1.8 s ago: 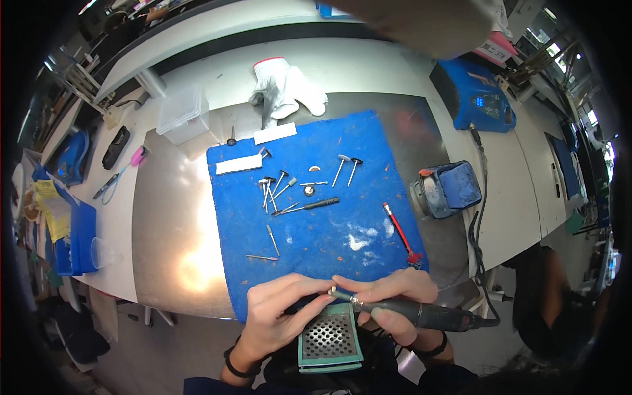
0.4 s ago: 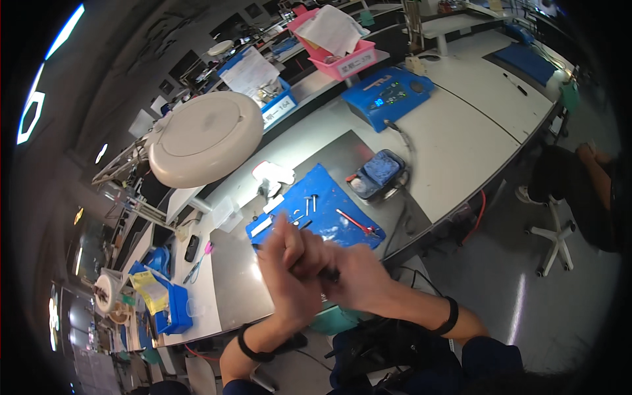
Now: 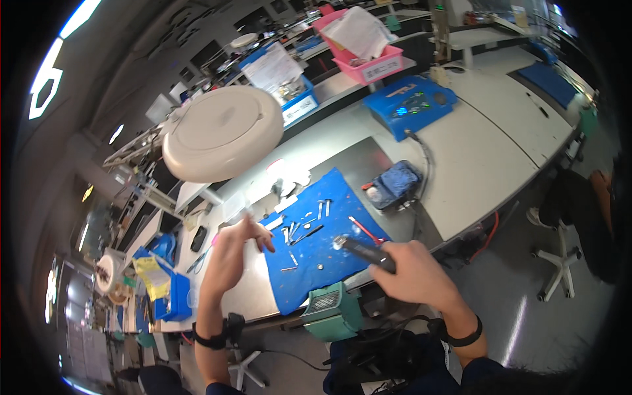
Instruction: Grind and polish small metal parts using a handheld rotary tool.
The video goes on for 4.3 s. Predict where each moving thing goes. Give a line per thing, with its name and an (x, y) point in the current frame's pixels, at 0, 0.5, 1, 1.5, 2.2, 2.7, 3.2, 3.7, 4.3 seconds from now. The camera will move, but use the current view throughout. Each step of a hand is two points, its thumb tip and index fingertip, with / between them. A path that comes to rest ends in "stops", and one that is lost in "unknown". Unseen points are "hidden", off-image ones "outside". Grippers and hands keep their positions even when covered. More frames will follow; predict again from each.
dark grey handheld rotary tool: (369, 254) (377, 235) (376, 235) (376, 237) (378, 236) (364, 274) (359, 281) (362, 266) (338, 224)
black polishing wheel bit: (328, 203) (328, 203) (328, 203) (328, 203) (320, 225) (304, 261) (298, 264) (326, 254) (323, 207)
left hand: (245, 212)/(260, 254) (303, 228)/(306, 218) (293, 231)/(296, 227) (307, 222)/(307, 210) (314, 231)/(316, 215) (308, 267)/(307, 254) (301, 267)/(296, 256) (322, 285)/(308, 247) (334, 190)/(328, 242)
right hand: (374, 268)/(387, 264) (377, 249)/(393, 253) (377, 249)/(392, 255) (376, 252)/(394, 255) (376, 251)/(395, 256) (361, 286)/(376, 280) (352, 293)/(364, 288) (357, 286)/(367, 282) (346, 258)/(357, 243)

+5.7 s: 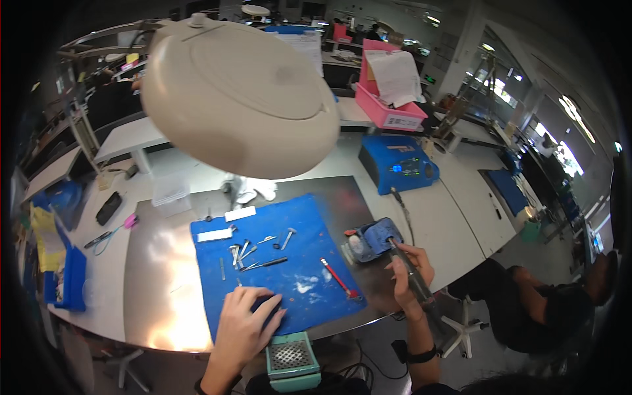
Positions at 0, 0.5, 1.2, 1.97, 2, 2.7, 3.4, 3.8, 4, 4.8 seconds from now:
dark grey handheld rotary tool: (412, 276) (412, 286) (408, 284) (328, 306) (328, 306) (331, 314) (333, 310) (341, 327) (339, 332) (335, 337)
small metal dental crown: (280, 299) (280, 310) (274, 309) (284, 315) stops
black polishing wheel bit: (390, 240) (387, 239) (384, 242) (269, 286) (270, 285) (269, 289) (274, 283) (288, 297) (283, 302) (283, 309)
left hand: (281, 313)/(278, 298) (276, 318)/(275, 308) (270, 316)/(267, 310) (284, 325)/(273, 308) (284, 325)/(271, 307) (285, 323)/(270, 300) (285, 324)/(285, 308) (280, 317)/(278, 305) stops
right hand: (398, 259)/(401, 244) (391, 261)/(397, 245) (387, 261)/(392, 248) (289, 310)/(282, 286) (289, 311)/(282, 286) (285, 315)/(281, 289) (286, 316)/(284, 287) (311, 319)/(306, 300) (306, 327)/(304, 305) (303, 327)/(301, 312)

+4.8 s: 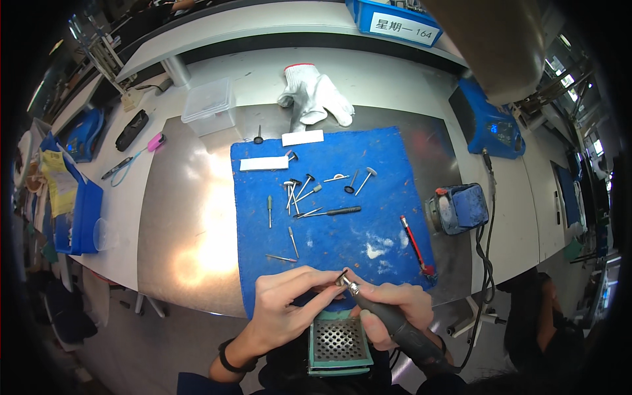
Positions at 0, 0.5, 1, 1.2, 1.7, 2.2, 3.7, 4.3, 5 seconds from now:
dark grey handheld rotary tool: (399, 327) (399, 334) (398, 334) (398, 335) (398, 335) (399, 335) (418, 317) (403, 332) (402, 333)
black polishing wheel bit: (343, 277) (341, 284) (343, 284) (343, 285) (342, 285) (343, 285) (361, 269) (346, 285) (346, 288)
right hand: (363, 308)/(365, 285) (356, 323)/(358, 295) (355, 322)/(359, 293) (354, 324)/(359, 297) (357, 321)/(358, 296) (354, 326)/(358, 296) (384, 306)/(384, 276) (364, 321)/(365, 297) (365, 324)/(364, 299)

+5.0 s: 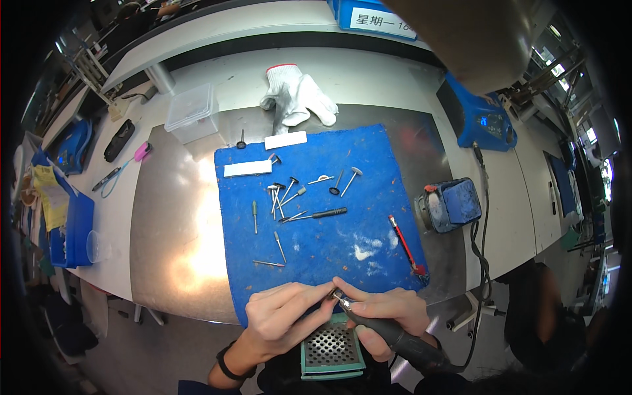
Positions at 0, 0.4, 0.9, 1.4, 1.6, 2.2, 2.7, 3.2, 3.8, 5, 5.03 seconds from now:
dark grey handheld rotary tool: (394, 336) (394, 336) (395, 336) (394, 336) (394, 332) (388, 299) (406, 318) (393, 333) (396, 333) (401, 301) (398, 301)
black polishing wheel bit: (335, 291) (335, 292) (333, 291) (331, 291) (331, 284) (324, 254) (348, 267) (335, 286) (340, 287) (348, 250) (339, 253)
right hand: (357, 327)/(353, 302) (359, 328)/(355, 303) (357, 325)/(354, 303) (354, 319)/(352, 302) (353, 315)/(353, 294) (340, 288)/(345, 256) (364, 302)/(369, 270) (354, 318)/(355, 298) (358, 325)/(359, 300) (358, 297)/(363, 269) (356, 296)/(360, 266)

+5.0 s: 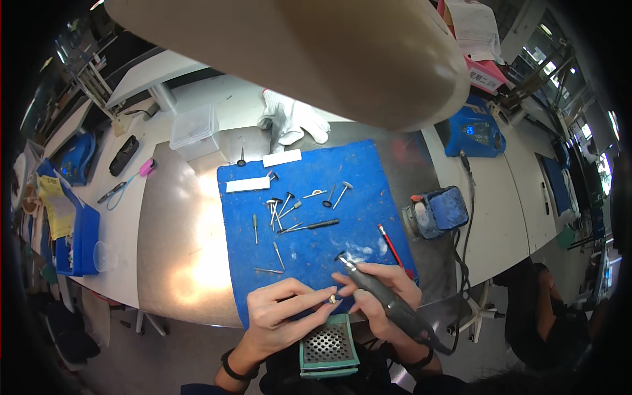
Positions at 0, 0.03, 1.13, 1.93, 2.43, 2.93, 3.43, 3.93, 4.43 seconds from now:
dark grey handheld rotary tool: (391, 302) (388, 302) (382, 330) (417, 325) (471, 265) (448, 307) (385, 326) (381, 331) (381, 331)
small metal dental crown: (334, 298) (336, 299) (323, 292) (316, 288) (318, 285) (321, 281) (324, 282) stops
black polishing wheel bit: (341, 257) (333, 259) (327, 288) (370, 267) (454, 209) (425, 240) (328, 275) (326, 280) (327, 282)
left hand: (328, 305)/(332, 287) (328, 305)/(333, 287) (322, 297)/(322, 284) (318, 296)/(317, 283) (317, 292)/(316, 282) (317, 288)/(316, 279) (322, 290)/(321, 278) stops
right hand: (351, 299)/(355, 273) (349, 298)/(352, 271) (345, 318)/(348, 296) (384, 302)/(394, 276) (454, 232)/(461, 221) (426, 280)/(433, 256) (346, 309)/(347, 285) (342, 311)/(342, 291) (340, 315)/(342, 293)

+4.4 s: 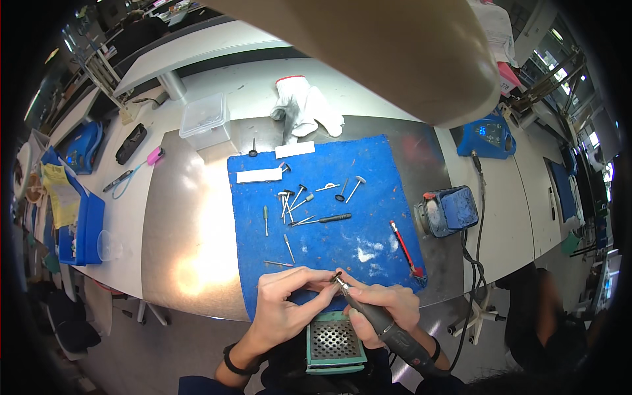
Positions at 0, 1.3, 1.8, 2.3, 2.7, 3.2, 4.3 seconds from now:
dark grey handheld rotary tool: (389, 329) (388, 333) (387, 333) (387, 331) (381, 310) (388, 297) (389, 302)
small metal dental crown: (334, 280) (333, 285) (333, 287) (332, 285) (350, 278) (350, 272) hidden
black polishing wheel bit: (337, 277) (335, 284) (336, 284) (334, 282) (353, 279) (353, 266) (330, 258)
left hand: (332, 287)/(332, 273) (331, 291)/(332, 279) (330, 292)/(331, 280) (329, 289)/(330, 276) (341, 287)/(347, 271) (344, 282)/(347, 270) (333, 300)/(339, 285)
right hand: (349, 312)/(351, 289) (346, 318)/(352, 295) (345, 319)/(352, 297) (343, 319)/(350, 295) (364, 299)/(362, 280) (365, 295)/(361, 275) (345, 297)/(351, 271)

